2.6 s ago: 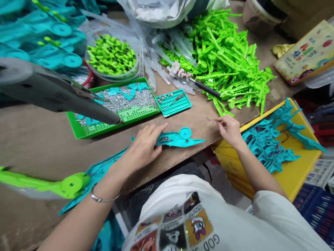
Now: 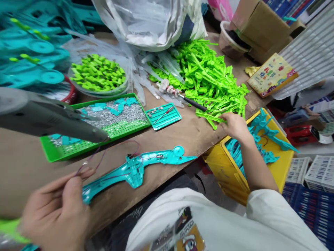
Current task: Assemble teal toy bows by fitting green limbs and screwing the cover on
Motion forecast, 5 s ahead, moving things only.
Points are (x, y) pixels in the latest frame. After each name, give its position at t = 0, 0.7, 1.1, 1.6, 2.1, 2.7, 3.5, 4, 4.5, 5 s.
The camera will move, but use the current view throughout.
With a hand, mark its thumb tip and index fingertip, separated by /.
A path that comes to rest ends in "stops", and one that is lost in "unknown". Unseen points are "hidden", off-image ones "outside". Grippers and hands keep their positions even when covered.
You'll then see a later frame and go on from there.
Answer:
teal toy bow body: (134, 170) (133, 167) (134, 168) (129, 173) (130, 173) (107, 182) stops
thin red and blue wire: hidden (123, 140) (123, 140) (117, 145) (108, 157) (102, 151) (157, 131) (164, 125) (157, 130) (155, 131)
green bow limb with round hub: (211, 117) (189, 134) (189, 136) (186, 138) (186, 138) (186, 138) (186, 138) (186, 138) (174, 154) (176, 149)
right hand: (221, 122)/(219, 118) (183, 141)/(193, 125) (180, 150)/(182, 141) (161, 165)/(156, 165) (128, 154)/(124, 155) (117, 205)/(87, 211) (182, 141)/(177, 142) (183, 139)/(181, 133) (177, 148)/(171, 144) (176, 149)/(169, 145)

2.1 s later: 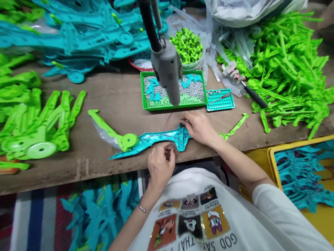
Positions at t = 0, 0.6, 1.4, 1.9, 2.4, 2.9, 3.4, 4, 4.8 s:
teal toy bow body: (181, 137) (164, 136) stops
thin red and blue wire: (170, 119) (176, 111) (213, 111) (217, 108) (209, 110) (207, 111) (206, 111) (205, 112) (200, 120)
green bow limb with round hub: (235, 127) (235, 127) (235, 127) (235, 127) (219, 138) (222, 134) (222, 134) (224, 133) (225, 133)
left hand: (172, 150)/(171, 147) (170, 155)/(171, 153) (230, 130)/(229, 122) (232, 139)/(229, 125) (214, 143)/(211, 140) (214, 145)/(216, 140) (213, 144)/(220, 138) (214, 144)/(221, 137) (211, 142)/(214, 143)
right hand: (186, 121)/(182, 122) (178, 155)/(164, 148) (234, 129)/(228, 128) (233, 127)/(231, 121) (222, 133)/(217, 128) (221, 134)/(216, 128) (221, 134)/(217, 128) (226, 134)/(221, 131) (223, 137)/(219, 139)

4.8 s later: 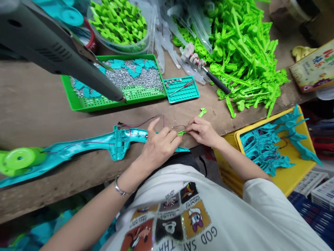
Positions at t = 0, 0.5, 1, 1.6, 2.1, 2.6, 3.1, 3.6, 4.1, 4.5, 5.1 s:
thin red and blue wire: (161, 116) (156, 119) (156, 120) (156, 117) (155, 116) (159, 131) (158, 134) (156, 134) (155, 133) (158, 134) (158, 133)
left hand: (176, 139)/(180, 139) (176, 143)/(174, 138) (175, 137)/(171, 137) (174, 133)/(172, 136) (174, 133)/(171, 137) (160, 135)/(161, 137) (155, 136)/(155, 138) (155, 136)/(155, 138) (150, 137)/(151, 139) (151, 135)/(152, 136) (153, 134)/(151, 129)
right hand: (189, 131)/(186, 133) (186, 132)/(185, 134) (185, 133)/(185, 134) (182, 134)/(185, 134) (184, 139)/(179, 138) (181, 139)/(175, 138) (180, 139)/(172, 137) (171, 144)/(167, 142) (170, 143)/(160, 139) (169, 143)/(159, 139) (172, 136)/(163, 133)

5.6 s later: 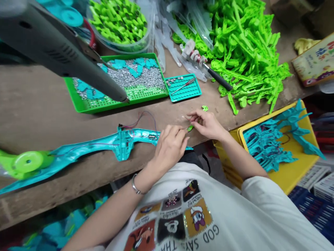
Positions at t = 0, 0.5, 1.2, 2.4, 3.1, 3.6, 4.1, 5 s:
green bow limb with round hub: (191, 127) (192, 126) (192, 124) (195, 121) stops
left hand: (186, 137)/(187, 133) (187, 135)/(188, 130) (185, 137)/(190, 129) (188, 134)/(193, 129) (187, 134)/(193, 128) (188, 134)/(193, 128) (187, 133)/(192, 128) (188, 133)/(194, 126)
right hand: (193, 123)/(187, 116) (195, 125)/(190, 120) (198, 120)/(195, 121) (202, 118)/(200, 116) (202, 117)/(198, 115) (202, 117)/(197, 113) (201, 118)/(199, 114) (202, 119)/(199, 117)

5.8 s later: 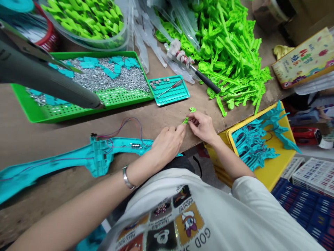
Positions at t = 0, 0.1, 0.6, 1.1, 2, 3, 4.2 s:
thin red and blue wire: (134, 119) (134, 118) (134, 118) (134, 118) (134, 119) (109, 120) (109, 120)
green bow limb with round hub: (184, 123) (184, 123) (184, 123) (184, 123) (184, 122) (169, 127) (163, 134)
left hand: (178, 138)/(184, 127) (179, 137)/(185, 126) (179, 137)/(184, 128) (179, 137)/(185, 127) (179, 138)/(185, 126) (157, 141)/(172, 129) (126, 153)/(131, 130)
right hand: (191, 121)/(187, 119) (191, 122)/(187, 119) (191, 120)/(188, 117) (189, 120)/(191, 118) (191, 122)/(187, 123) (182, 123)/(174, 116) (205, 121)/(206, 114)

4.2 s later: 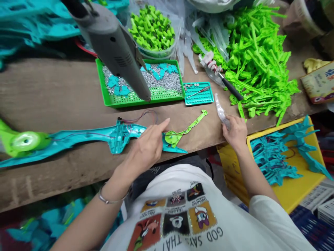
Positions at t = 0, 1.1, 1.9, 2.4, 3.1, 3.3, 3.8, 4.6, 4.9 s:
translucent plastic blade insert: (221, 113) (194, 132) (194, 130) (193, 130) (193, 129) (193, 129) (202, 121) (202, 121) (187, 133)
green bow limb cover: hidden hidden hidden hidden hidden (230, 76) (201, 116) (195, 137) (188, 143)
left hand: (160, 138)/(169, 120) (165, 142)/(172, 124) (181, 144)/(188, 135) (180, 143)/(187, 135) (180, 143)/(187, 135) (180, 144)/(187, 134) (189, 140)/(192, 122) (181, 153)/(185, 137) (171, 158)/(172, 145)
right hand: (225, 124)/(226, 118) (188, 137)/(191, 134) (201, 115)/(205, 122) (200, 110)/(209, 115) (222, 66)/(222, 66) (225, 78)/(225, 77) (194, 145)/(196, 145) (215, 109)/(215, 108) (199, 128)/(196, 119)

